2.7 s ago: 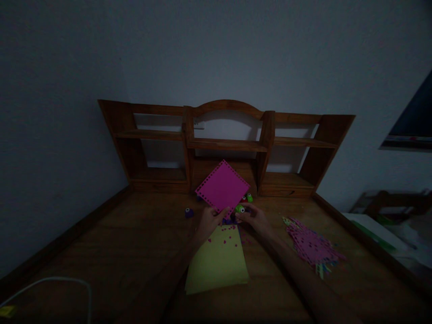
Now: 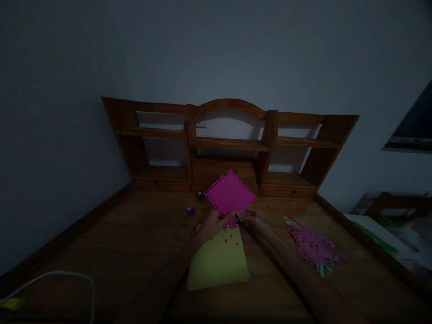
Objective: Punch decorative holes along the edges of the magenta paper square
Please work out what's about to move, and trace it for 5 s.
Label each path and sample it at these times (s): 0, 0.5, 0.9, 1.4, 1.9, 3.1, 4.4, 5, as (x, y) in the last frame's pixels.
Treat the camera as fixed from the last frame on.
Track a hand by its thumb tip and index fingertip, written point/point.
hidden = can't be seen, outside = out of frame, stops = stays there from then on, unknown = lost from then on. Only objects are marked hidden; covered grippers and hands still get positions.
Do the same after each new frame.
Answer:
magenta paper square: (230, 194) (231, 192) (231, 190) (229, 190) (231, 190) (223, 191) (213, 188) (217, 184)
green craft punch: (240, 216) (238, 213) (238, 213) (238, 213) (239, 212) (237, 212) (248, 206) (241, 206)
left hand: (234, 213)/(232, 216) (238, 215)/(238, 209) (246, 217)/(243, 216) (244, 215)/(242, 218) (245, 215)/(243, 217) (229, 201)/(230, 201) (218, 196)/(221, 204) (228, 201)/(227, 212)

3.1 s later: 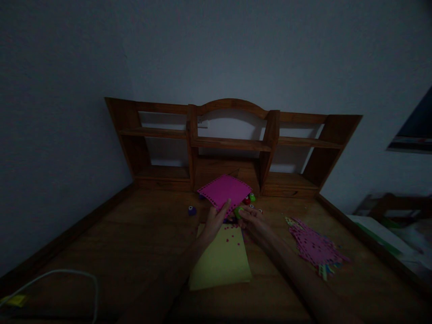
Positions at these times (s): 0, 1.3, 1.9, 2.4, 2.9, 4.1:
magenta paper square: (225, 191) (215, 188) (219, 184) (224, 185) (225, 186) (232, 190)
green craft punch: (238, 212) (250, 206) (242, 206) (242, 206) (242, 207) (241, 212)
left hand: (231, 201)/(231, 201) (220, 196)/(222, 204) (230, 201)/(229, 212) (235, 204)/(232, 212) (233, 204)/(233, 206) (236, 209)/(235, 210)
right hand: (239, 213)/(238, 211) (254, 201)/(249, 201) (247, 208)/(245, 202) (244, 210)/(242, 202) (243, 209)/(241, 205) (243, 210)/(241, 208)

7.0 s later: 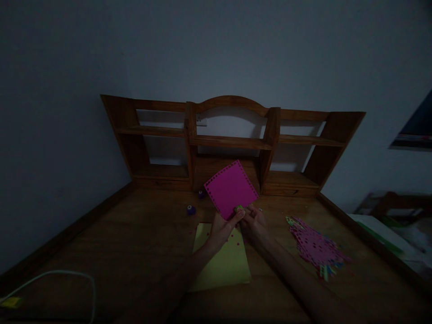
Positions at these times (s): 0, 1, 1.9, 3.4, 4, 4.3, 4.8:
magenta paper square: (232, 190) (226, 188) (218, 184) (231, 184) (232, 185) (233, 185) (225, 181)
green craft punch: (240, 211) (239, 210) (244, 208) (242, 206) (242, 205) stops
left hand: (243, 211)/(238, 205) (230, 201)/(231, 195) (224, 197)/(229, 207) (228, 201)/(227, 209) (232, 206)/(232, 214) (231, 206)/(232, 215) (226, 201)/(229, 209)
right hand: (238, 211)/(239, 207) (241, 208)/(239, 210) (249, 200)/(243, 209) (242, 210)/(241, 203) stops

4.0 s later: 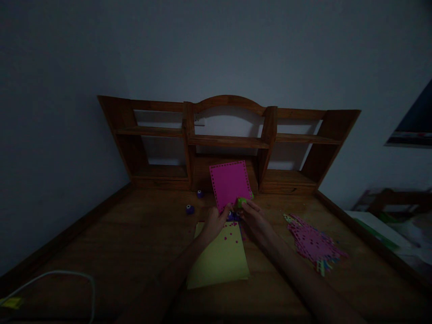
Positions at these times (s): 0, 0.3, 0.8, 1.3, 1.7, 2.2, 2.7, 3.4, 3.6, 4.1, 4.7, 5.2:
left hand: (230, 205)/(231, 213) (230, 204)/(230, 214) (225, 199)/(227, 208) (228, 201)/(228, 204) (230, 203)/(230, 200) (229, 203)/(231, 204) (230, 203)/(232, 204) (230, 204)/(232, 209) (231, 205)/(232, 208) stops

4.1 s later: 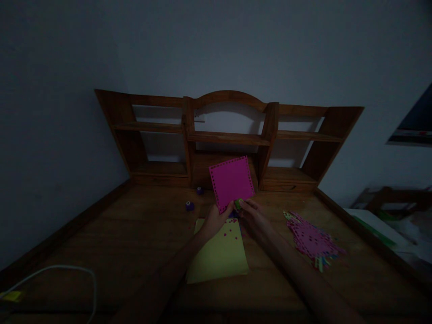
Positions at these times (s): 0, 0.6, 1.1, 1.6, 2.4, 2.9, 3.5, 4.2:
left hand: (232, 203)/(233, 204) (231, 203)/(232, 203) (233, 204)/(234, 203) (234, 205)/(236, 202) (235, 205)/(238, 204) (238, 207)/(241, 205) (235, 203)/(237, 203) (242, 211)/(241, 206)

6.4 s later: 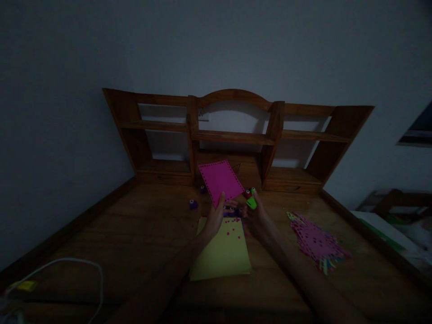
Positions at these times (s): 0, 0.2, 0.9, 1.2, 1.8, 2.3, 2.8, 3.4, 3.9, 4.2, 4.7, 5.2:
magenta paper square: (221, 182) (221, 182) (217, 181) (218, 181) (218, 182) (224, 180) (233, 184) (238, 184) (237, 188) (230, 183) (202, 175) (205, 176)
green craft punch: (252, 202) (254, 201) (259, 198) (259, 197) (249, 206) (249, 208) stops
left hand: (226, 192)/(234, 201) (226, 193)/(234, 201) (222, 191)/(233, 201) (222, 191)/(232, 202) (223, 192)/(233, 203) (230, 197)/(233, 202) (235, 201)/(240, 210) (235, 199)/(241, 207) (241, 208)/(241, 209) (236, 201)/(235, 204) (206, 189)/(216, 198) (211, 186)/(220, 191)
right hand: (254, 193)/(245, 202) (257, 191)/(248, 198) (262, 192)/(257, 193) (254, 198)/(255, 189) (247, 209)/(248, 202) (249, 210)/(247, 204) (259, 195)/(253, 194) (257, 196)/(255, 195) (260, 194)/(259, 191) (267, 191)/(262, 189) (269, 190)/(260, 195) (267, 192)/(258, 196)

